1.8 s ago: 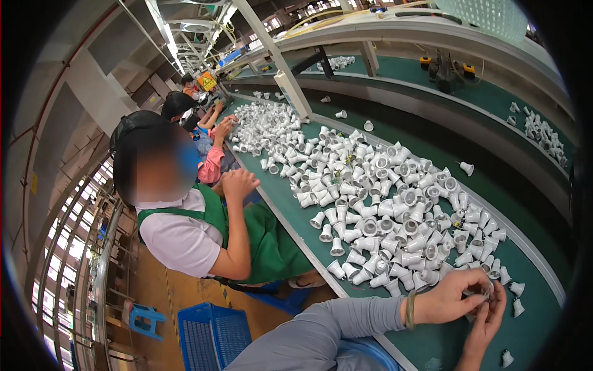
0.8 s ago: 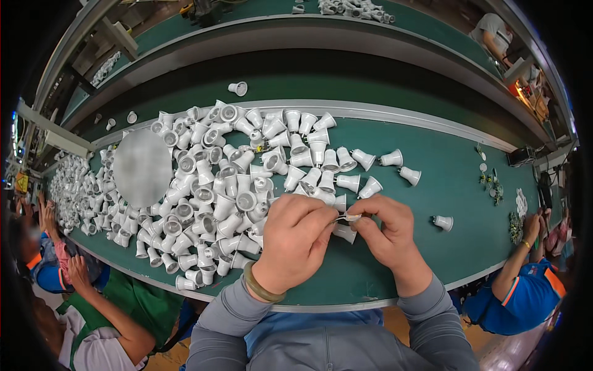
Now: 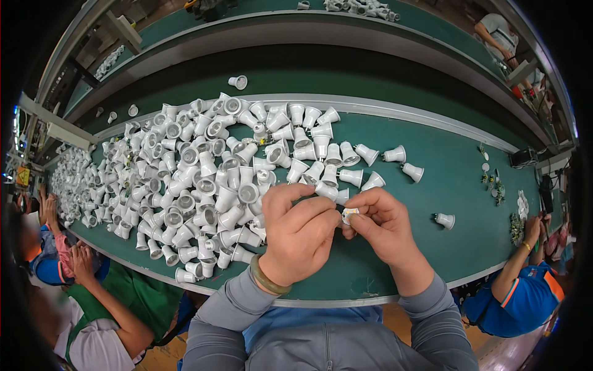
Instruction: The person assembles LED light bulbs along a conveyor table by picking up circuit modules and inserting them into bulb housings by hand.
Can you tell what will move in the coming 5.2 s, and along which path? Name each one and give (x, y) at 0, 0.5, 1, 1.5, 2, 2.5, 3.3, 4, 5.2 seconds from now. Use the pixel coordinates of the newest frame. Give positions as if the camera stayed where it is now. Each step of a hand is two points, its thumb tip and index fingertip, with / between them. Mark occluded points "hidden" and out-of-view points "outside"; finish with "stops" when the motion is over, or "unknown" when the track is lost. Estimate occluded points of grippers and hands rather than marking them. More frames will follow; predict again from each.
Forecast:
LED circuit module with wires: (348, 216) (360, 222) (343, 215) (340, 212) (349, 217) (359, 212) (365, 204) (348, 218) (348, 230)
white bulb housing: hidden hidden hidden hidden hidden (323, 235) (320, 228) (317, 221) (323, 223)
left hand: (328, 221)/(335, 217) (343, 233)/(353, 217) (338, 220)/(340, 194) (324, 207)/(324, 209) (334, 211)/(331, 218) (314, 201)/(317, 206) (313, 246)/(340, 237) (327, 224)/(331, 209) (318, 232)/(328, 199)
right hand: (351, 217)/(345, 205) (364, 221)/(357, 211) (347, 222)/(345, 201) (346, 219)/(344, 207) (343, 224)/(342, 209) (354, 216)/(358, 204) (360, 212)/(362, 198) (351, 223)/(355, 216) (348, 237)/(350, 234)

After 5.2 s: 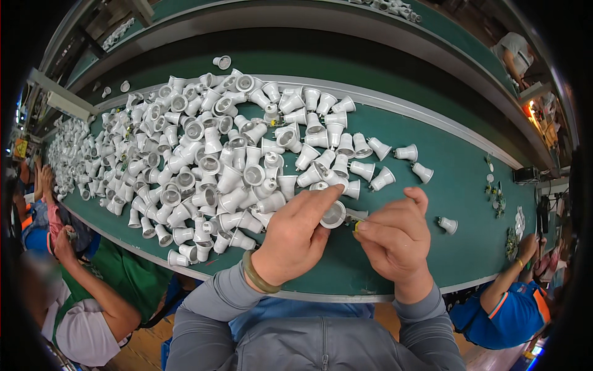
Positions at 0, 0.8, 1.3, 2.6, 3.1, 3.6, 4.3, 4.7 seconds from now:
LED circuit module with wires: (357, 224) (344, 220) (340, 221) (339, 224) hidden hidden hidden hidden
white bulb housing: (332, 214) (342, 220) (342, 220) (348, 222) (343, 215) (341, 218) (323, 215) (338, 91)
left hand: (323, 223)/(339, 190) (325, 225)/(339, 202) (327, 227)/(335, 205) (331, 228)/(339, 210) (329, 226)/(339, 198) (320, 232)/(340, 221) (325, 208)/(335, 197) (331, 101)/(335, 79)
right hand: (356, 231)/(360, 228) (350, 229)/(353, 225) (349, 230)/(352, 227) (347, 227)/(349, 226) (341, 234)/(336, 214) (346, 233)/(346, 233) (343, 222)/(351, 211) (337, 226)/(342, 214)

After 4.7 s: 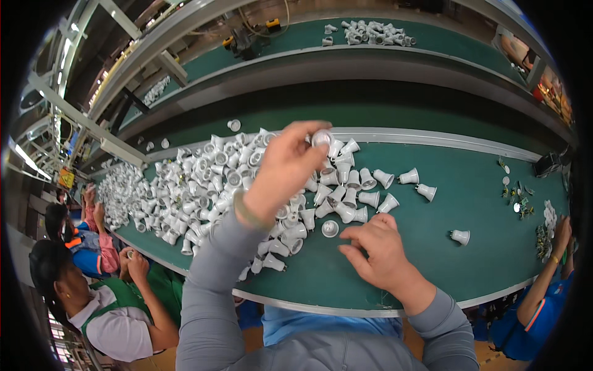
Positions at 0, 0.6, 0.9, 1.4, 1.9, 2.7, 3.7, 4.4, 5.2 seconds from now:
white bulb housing: (322, 141) (259, 122) stops
LED circuit module with wires: hidden hidden hidden hidden hidden (335, 225) (347, 234) (355, 237) (347, 235)
left hand: (324, 148)/(328, 129) (296, 152)/(294, 145) (293, 186)/(294, 183) (306, 181)/(314, 171) (304, 187)/(307, 177) (320, 223)/(319, 217) (345, 241)/(343, 227) (343, 247)/(348, 240) (340, 240)/(342, 225)
right hand: (345, 249)/(347, 238) (338, 255)/(339, 244) (338, 256)/(339, 250) (350, 248)/(350, 245) (342, 250)/(344, 245) (358, 229)/(353, 210) (360, 235)/(353, 221) (363, 233)/(360, 229) (357, 237)/(358, 217)

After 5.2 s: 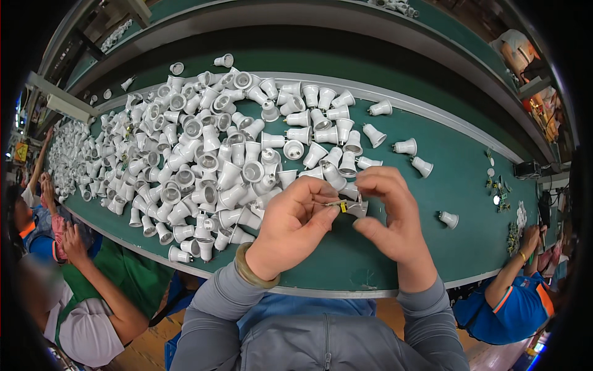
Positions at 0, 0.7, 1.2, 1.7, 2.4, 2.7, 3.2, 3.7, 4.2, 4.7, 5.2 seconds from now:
LED circuit module with wires: (347, 207) (349, 215) (350, 220) (352, 216) (352, 217) (358, 210) (361, 209) (345, 218) (373, 204) (368, 200) (372, 213)
white bulb housing: (287, 178) (287, 178) (287, 178) (287, 178) (287, 178) (287, 178) (287, 178) (287, 178) (291, 176) (294, 175) (323, 201)
left hand: (333, 211)/(336, 192) (333, 213)/(328, 216) (335, 211)/(332, 220) (336, 215)/(336, 222) (329, 214)/(332, 215) (318, 210)/(329, 198) (302, 201)/(314, 188) (334, 212)/(332, 215) (296, 179)/(297, 164) (291, 183)/(288, 178) (327, 212)/(330, 195)
right hand: (355, 210)/(362, 186) (352, 218)/(351, 207) (344, 225)/(348, 214) (349, 219)/(354, 210) (347, 220)/(353, 212) (352, 214)/(358, 205) (354, 212)/(359, 203) (348, 222)/(352, 216) (363, 208)/(371, 200) (368, 207)/(372, 198) (375, 218)/(381, 213)

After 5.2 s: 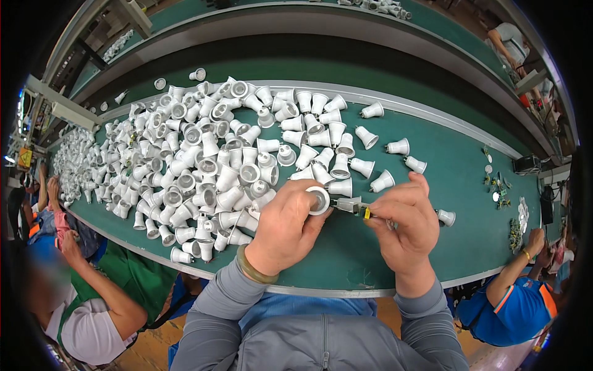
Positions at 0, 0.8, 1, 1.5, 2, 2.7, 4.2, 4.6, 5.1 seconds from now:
LED circuit module with wires: (362, 211) (338, 216) (336, 215) (335, 218) (331, 216) (326, 214) (338, 213) (343, 222) (339, 222)
white bulb housing: (316, 200) (329, 215) (329, 216) (332, 216) (332, 220) (327, 211) (334, 208) (292, 190) (318, 203)
left hand: (321, 211)/(322, 194) (319, 222)/(335, 179) (320, 223)/(337, 180) (324, 223)/(336, 180) (323, 225)/(342, 189) (323, 225)/(334, 187) (326, 214)/(334, 201) (291, 190)/(300, 173) (323, 222)/(320, 221)
right hand: (366, 216)/(370, 209) (356, 221)/(347, 219) (353, 221)/(344, 219) (350, 221)/(340, 218) (346, 224)/(338, 223) (339, 228)/(329, 211) (339, 220)/(345, 206) (362, 232)/(355, 211) (336, 231)/(339, 210)

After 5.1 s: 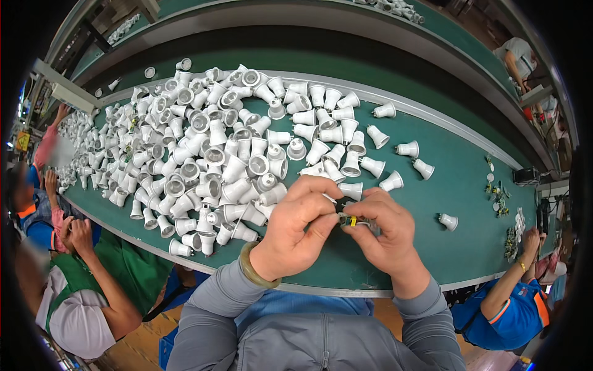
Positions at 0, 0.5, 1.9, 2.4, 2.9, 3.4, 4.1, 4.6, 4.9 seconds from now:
LED circuit module with wires: (349, 221) (351, 214) (373, 209) (364, 211) (357, 213) (352, 209) (340, 205) (340, 208) hidden
white bulb housing: (329, 200) hidden (308, 192) (328, 196) (333, 202) (336, 204) (339, 208) stops
left hand: (334, 220)/(331, 219) (325, 209)/(338, 198) (304, 186)/(315, 192) (316, 195)/(323, 193) (317, 191)/(341, 182) (316, 195)/(337, 186) (317, 196)/(341, 192) stops
right hand: (345, 230)/(350, 209) (358, 217)/(354, 208) (375, 214)/(373, 209) (362, 218)/(362, 212) (372, 220)/(364, 214) (374, 214)/(366, 209) (365, 209)/(355, 208) (362, 214)/(354, 209) (358, 220)/(356, 216)

